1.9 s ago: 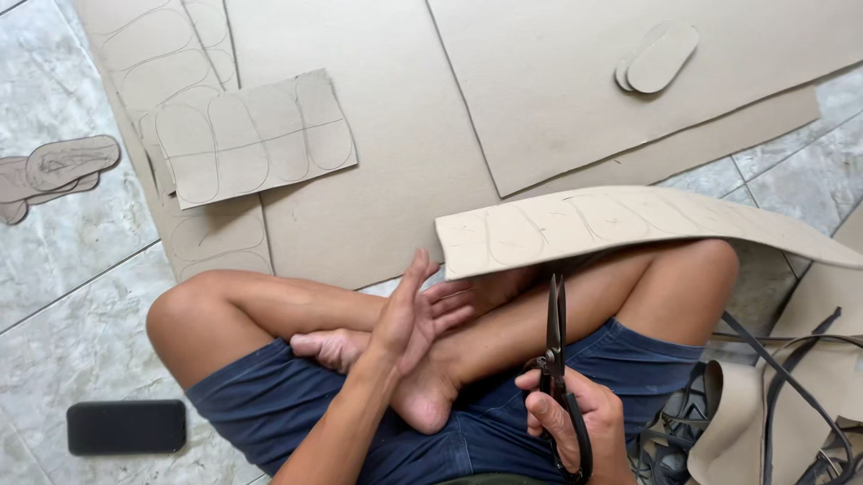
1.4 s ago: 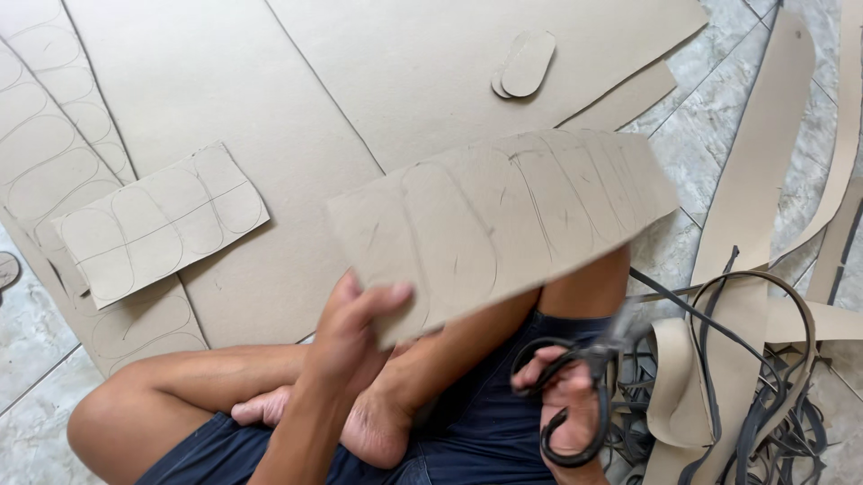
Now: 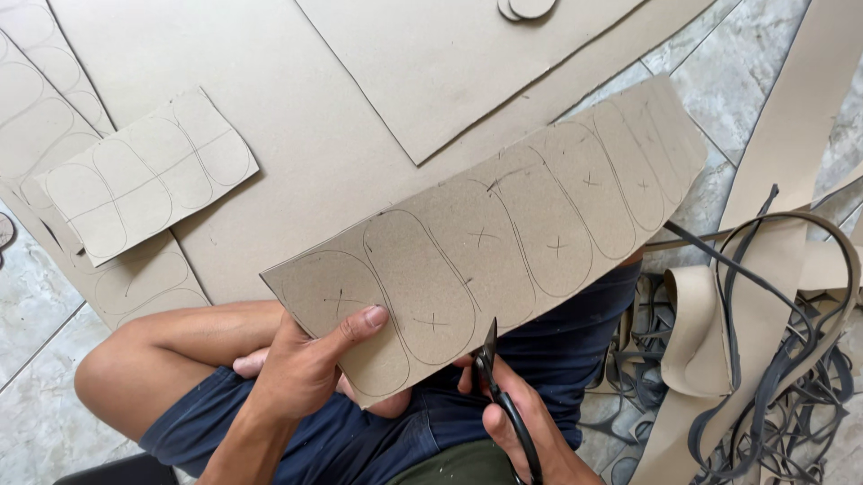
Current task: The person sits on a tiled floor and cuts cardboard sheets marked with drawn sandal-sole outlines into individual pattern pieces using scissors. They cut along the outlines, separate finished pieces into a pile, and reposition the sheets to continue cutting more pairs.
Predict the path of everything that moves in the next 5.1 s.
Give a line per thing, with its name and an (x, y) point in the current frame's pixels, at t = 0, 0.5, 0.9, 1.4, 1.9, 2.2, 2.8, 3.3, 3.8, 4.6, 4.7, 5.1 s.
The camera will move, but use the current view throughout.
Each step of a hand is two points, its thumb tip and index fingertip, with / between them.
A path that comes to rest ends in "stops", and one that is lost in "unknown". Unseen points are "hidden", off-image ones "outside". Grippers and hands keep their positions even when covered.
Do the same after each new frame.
black scissors: (494, 387) (488, 385) (475, 385) (468, 386) (490, 385) (480, 385) (483, 392) (455, 348) (521, 352) (507, 364) (505, 368) (496, 382)
cardboard strip with X-marked outlines: (506, 242) (504, 238) (497, 263) (495, 265) (506, 278) (507, 276) (508, 278) (577, 228) (577, 228) (510, 200) (508, 204) (504, 233)
two-outline cardboard piece: hidden hidden hidden hidden hidden hidden hidden (338, 370) (298, 163) stops
left hand: (378, 315)/(382, 284) (366, 316)/(368, 284) (345, 341)/(349, 302) (334, 356)/(339, 315) (339, 353)/(345, 320) (340, 358)/(351, 330) (343, 363)/(355, 335) (329, 355)/(352, 321) (394, 271)/(387, 257) (367, 303)/(378, 277) (368, 305)/(378, 283) (362, 309)/(368, 285)
right hand: (496, 404)/(455, 363) (481, 420)/(468, 391) (462, 423)/(467, 401) (457, 423)/(461, 398) (483, 421)/(477, 409) (455, 401)/(456, 385) (469, 410)/(465, 402) (448, 364)/(454, 386) (494, 399)/(498, 345) (522, 397)/(473, 363) (510, 397)/(473, 363) (486, 421)/(479, 391)

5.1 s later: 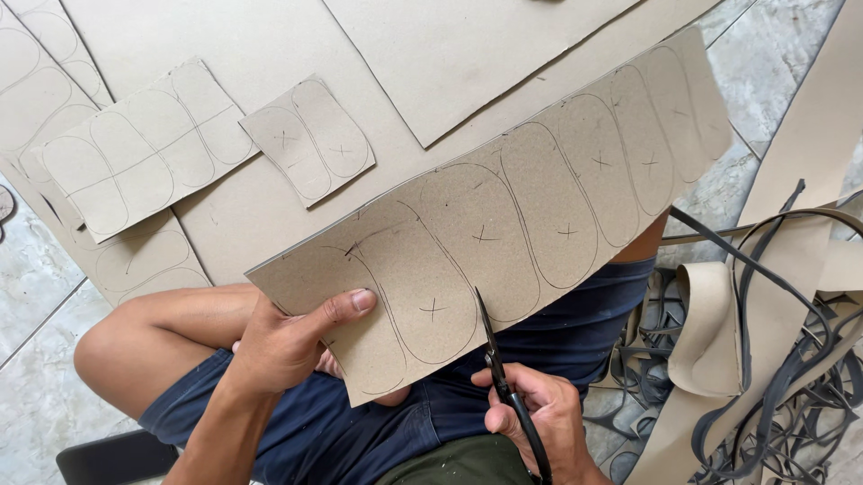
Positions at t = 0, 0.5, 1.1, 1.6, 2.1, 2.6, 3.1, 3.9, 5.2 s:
black scissors: (498, 375) (492, 378) (485, 372) (495, 379) (492, 375) (498, 387) (479, 352) (540, 330) (488, 356)
cardboard strip with X-marked outlines: (512, 222) (510, 222) (516, 248) (518, 253) (529, 269) (536, 269) (599, 232) (613, 221) (504, 210)
two-outline cardboard piece: hidden hidden hidden hidden hidden hidden (394, 368) (291, 136) (291, 136)
left hand: (363, 297)/(369, 271) (348, 301)/(354, 281) (348, 323)/(358, 300) (344, 330)/(348, 279) (353, 340)/(361, 291) (359, 343)/(366, 305) (361, 348)/(375, 315) (496, 296)/(484, 216) (333, 326)/(336, 285)
right hand: (486, 413)/(480, 382) (475, 420)/(483, 401) (467, 408)/(475, 384) (479, 411)/(487, 401) (475, 390)/(476, 371) (489, 392)/(484, 384) (462, 364)/(465, 361) (519, 364)/(508, 335) (467, 400)/(482, 370)

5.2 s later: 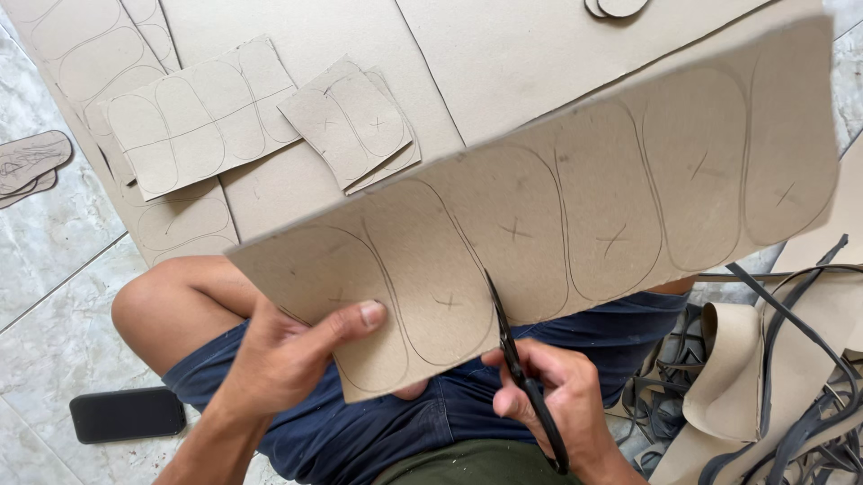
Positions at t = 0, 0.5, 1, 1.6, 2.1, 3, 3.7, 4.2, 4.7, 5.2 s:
black scissors: (514, 364) (515, 365) (530, 381) (528, 377) (531, 380) (574, 325) (511, 342) (503, 348) (502, 355) (503, 361)
cardboard strip with X-marked outlines: (553, 222) (567, 239) (537, 279) (552, 289) (553, 282) (623, 282) (423, 164) (438, 212) (447, 254) (452, 264)
left hand: (373, 311)/(378, 272) (369, 320)/(374, 264) (384, 321)/(395, 296) (406, 327)/(416, 292) (407, 325)/(417, 296) (394, 206)/(377, 178) (339, 257)/(329, 205) (350, 283)/(350, 246) (354, 311)/(357, 263) (352, 313)/(357, 265)
right hand: (492, 403)/(504, 377) (501, 414)/(498, 375) (518, 415)/(511, 402) (509, 384)/(512, 368) (509, 385)/(508, 379) (549, 331)/(538, 329) (517, 376)/(480, 332) (489, 390)/(480, 344) (486, 391)/(488, 365) (490, 411)/(494, 373)

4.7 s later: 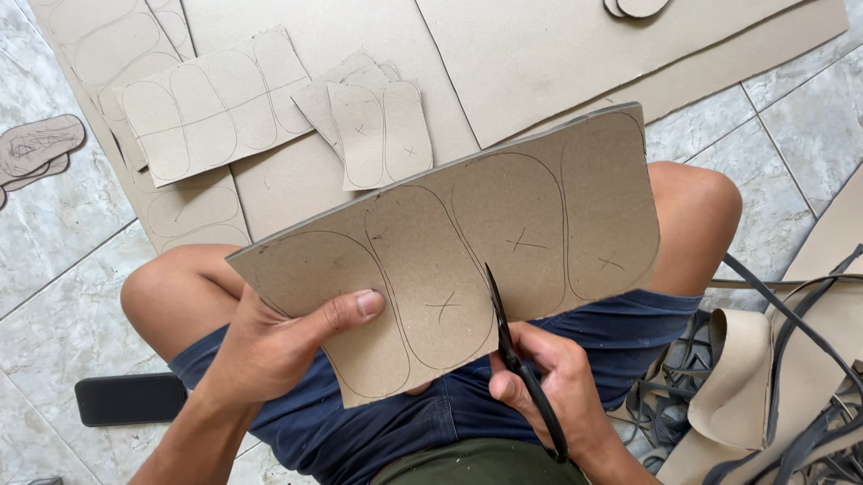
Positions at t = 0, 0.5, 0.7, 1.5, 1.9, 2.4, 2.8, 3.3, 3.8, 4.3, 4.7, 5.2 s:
black scissors: (510, 353) (511, 359) (513, 357) (520, 359) (538, 355) (585, 333) (588, 330) (566, 297) (542, 290) (452, 319) (468, 335) (467, 343)
cardboard strip with X-marked outlines: (458, 249) (462, 259) (467, 262) (481, 285) (512, 303) (566, 292) (573, 290) (336, 123) stops
two-outline cardboard piece: hidden hidden hidden hidden (450, 352) (396, 165) (342, 137) stops
short cardboard sheet with center line: (216, 106) (216, 106) (216, 106) (216, 106) (216, 106) (216, 106) (216, 106) (216, 106) (190, 109) (303, 165) (371, 214) (379, 217)
left hand: (364, 302)/(368, 255) (362, 305)/(368, 257) (360, 308)/(365, 253) (391, 313)/(403, 284) (428, 326)/(441, 280) (322, 146)/(298, 123) (526, 284)/(513, 263) (255, 158)/(244, 158) (141, 146)/(144, 148) (270, 259)/(277, 225) (320, 292)/(317, 252) (314, 305)/(314, 267)
right hand: (493, 388)/(494, 363) (497, 408)/(500, 371) (491, 404)/(507, 383) (494, 364)/(503, 353) (513, 366)/(516, 358) (568, 336)/(553, 349) (562, 342)/(551, 335) (540, 324)/(538, 308) (522, 332)/(521, 294) (456, 351)/(439, 321) (449, 375)/(442, 309) (452, 390)/(445, 329)

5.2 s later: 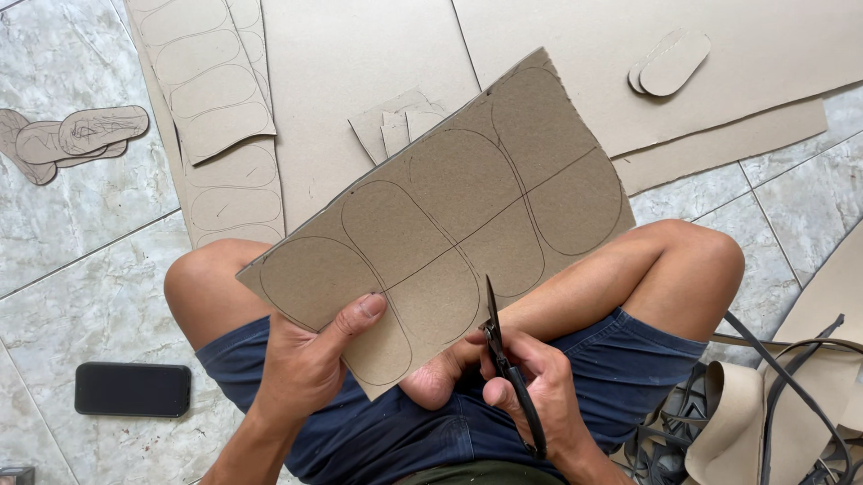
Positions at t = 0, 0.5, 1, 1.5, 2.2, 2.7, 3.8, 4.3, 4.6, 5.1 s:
black scissors: (499, 357) (502, 362) (507, 364) (515, 366) (526, 373) (582, 363) (579, 339) (568, 299) (574, 295) (573, 287)
short cardboard sheet with center line: (445, 229) (449, 244) (469, 274) (475, 286) (499, 297) (449, 168) stops
medium cardboard strip with outlines: (209, 74) (209, 74) (209, 74) (209, 74) (209, 74) (209, 74) (209, 74) (184, 27) (134, 18) (105, 71)
left hand: (373, 302)/(374, 268) (369, 312)/(375, 274) (382, 330)/(386, 284) (386, 314)/(399, 299) (412, 331)/(426, 320) (468, 291)/(481, 254) (363, 164)/(325, 140) (197, 135)/(221, 142) (117, 124)/(132, 131) (59, 180)/(82, 174)
right hand: (489, 396)/(473, 345) (485, 407)/(493, 375) (493, 412)/(502, 379) (495, 378)/(500, 357) (508, 378)/(513, 377) (563, 366)/(555, 388) (546, 366)/(557, 332) (550, 326)/(540, 313) (561, 316)/(545, 311) (559, 308)/(546, 308)

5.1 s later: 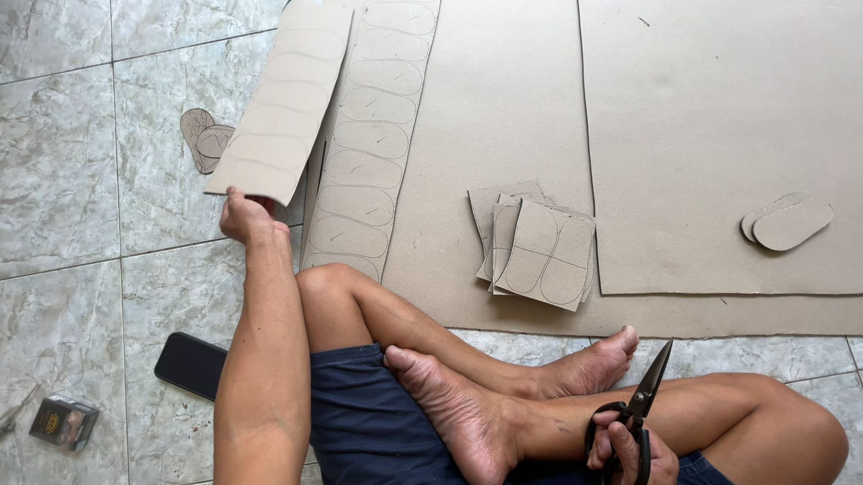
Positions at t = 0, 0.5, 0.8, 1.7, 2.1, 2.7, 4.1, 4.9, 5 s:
black scissors: (636, 408) (631, 410) (617, 406) (647, 237) (791, 174) outside outside outside outside
extra-long cardboard strip with outlines: (374, 128) (378, 125) (380, 118) (492, 249) (472, 246) (633, 387) (588, 372) (607, 380) (607, 382)
left hand: (223, 176)/(238, 174) (343, 210)/(316, 195) (326, 169)/(327, 172) (216, 342)/(236, 317) (189, 270)/(190, 253) (363, 267)/(362, 234) (572, 412)/(579, 412) (561, 416)/(555, 392) (558, 416)/(551, 392)
right hand: (618, 425)/(602, 420) (612, 421)/(596, 414) (597, 416)/(583, 411) (658, 224)/(614, 222) (762, 140)/(773, 148) outside outside/(571, 481) outside/(573, 483) outside

